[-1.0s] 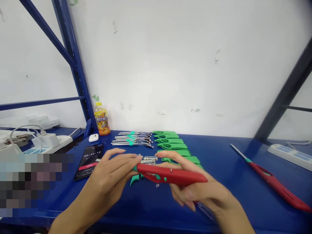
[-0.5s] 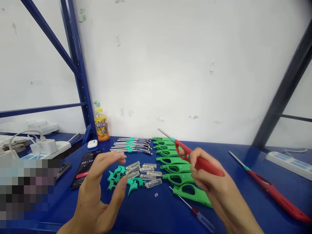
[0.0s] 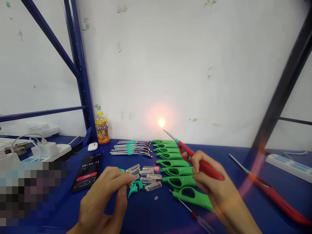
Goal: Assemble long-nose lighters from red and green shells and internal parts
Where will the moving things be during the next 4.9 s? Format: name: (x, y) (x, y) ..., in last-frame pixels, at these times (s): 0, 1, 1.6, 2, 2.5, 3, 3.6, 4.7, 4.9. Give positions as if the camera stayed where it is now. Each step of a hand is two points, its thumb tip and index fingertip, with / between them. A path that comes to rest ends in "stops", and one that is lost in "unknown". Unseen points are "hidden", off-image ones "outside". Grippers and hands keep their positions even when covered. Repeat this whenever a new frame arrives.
red long-nose lighter: (193, 157) (168, 165) (146, 182) (144, 178) (152, 198) (152, 213) (149, 213) stops
small screwdriver with clear and red handle: (195, 215) (195, 215) (195, 215) (195, 215) (195, 215) (195, 215) (195, 215) (189, 208) (187, 202)
left hand: (121, 187)/(134, 180) (140, 180)/(146, 161) (133, 179)/(136, 191) (138, 174)/(142, 185) (142, 208)/(159, 197) (146, 222)/(157, 210) (119, 176)/(120, 184) (117, 178)/(119, 185) (115, 179)/(118, 185)
right hand: (190, 176)/(198, 172) (169, 190)/(168, 151) (152, 194)/(156, 204) (160, 177)/(167, 204) (169, 198)/(165, 201) (171, 224)/(162, 208) (180, 205)/(170, 193) (201, 209)/(197, 216) (195, 202)/(193, 207)

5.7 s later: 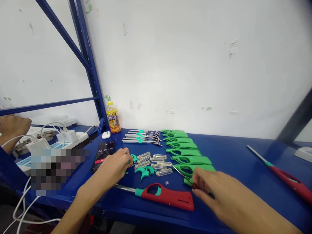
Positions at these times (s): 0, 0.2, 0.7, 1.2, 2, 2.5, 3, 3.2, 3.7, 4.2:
small screwdriver with clear and red handle: (195, 185) (194, 185) (193, 185) (190, 172) (173, 185) (175, 183) (175, 182) (175, 181) (176, 180) (178, 178)
tiny screw: hidden hidden hidden hidden (142, 164) (146, 160) stops
left hand: (126, 162)/(130, 167) (127, 162)/(130, 168) (129, 163)/(129, 171) (137, 152)/(129, 161) (149, 154)/(147, 159) (148, 155)/(145, 159) (148, 156)/(146, 160) (148, 154)/(146, 159) (148, 155)/(147, 159) (149, 156)/(149, 160)
right hand: (197, 188)/(197, 191) (196, 188)/(197, 192) (196, 187)/(196, 192) (191, 176)/(189, 177) (178, 188)/(175, 194) (179, 184)/(174, 190) (179, 183)/(174, 190) (179, 181)/(175, 189) (179, 181)/(174, 187) (181, 178)/(174, 180)

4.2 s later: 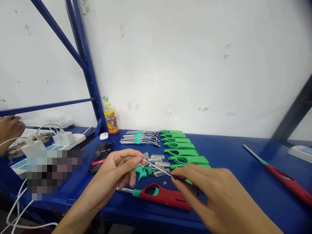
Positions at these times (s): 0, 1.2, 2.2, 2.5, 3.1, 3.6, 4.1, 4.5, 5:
red long-nose lighter: (157, 195) (158, 195) (156, 191) (152, 192) (144, 192) (143, 188) stops
small screwdriver with clear and red handle: (175, 177) (198, 173) (191, 171) (191, 168) (181, 165) (180, 164) (181, 165) (182, 163) (183, 170)
left hand: (146, 156)/(146, 161) (188, 192)/(192, 201) (183, 190)/(190, 198) (176, 201)/(185, 192) (170, 197)/(180, 187) (168, 193)/(178, 183) stops
right hand: (178, 178)/(171, 180) (190, 172)/(184, 158) (188, 172)/(180, 161) (191, 166)/(179, 156) (178, 163)/(172, 155) (177, 155)/(172, 155) (175, 158)/(173, 154) (170, 158)/(171, 159) (176, 161)/(178, 166)

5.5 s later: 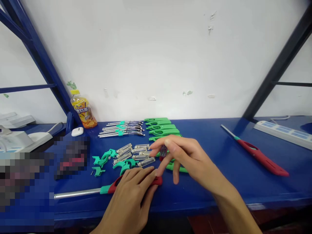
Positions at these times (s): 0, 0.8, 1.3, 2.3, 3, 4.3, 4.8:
right hand: (161, 143)/(150, 152) (160, 142)/(153, 145) (153, 148)/(166, 148) (155, 141)/(148, 142) (165, 139)/(157, 151) (149, 153)/(149, 150) (154, 144)/(164, 146)

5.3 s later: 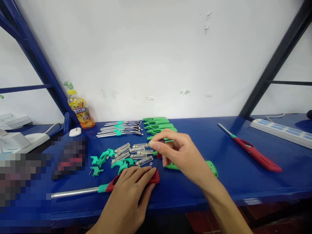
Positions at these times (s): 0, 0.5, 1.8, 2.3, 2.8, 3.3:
right hand: (147, 144)/(150, 149) (157, 137)/(154, 145) (157, 142)/(155, 151) (147, 159)/(162, 152) (152, 153)/(161, 152) (158, 144)/(152, 152)

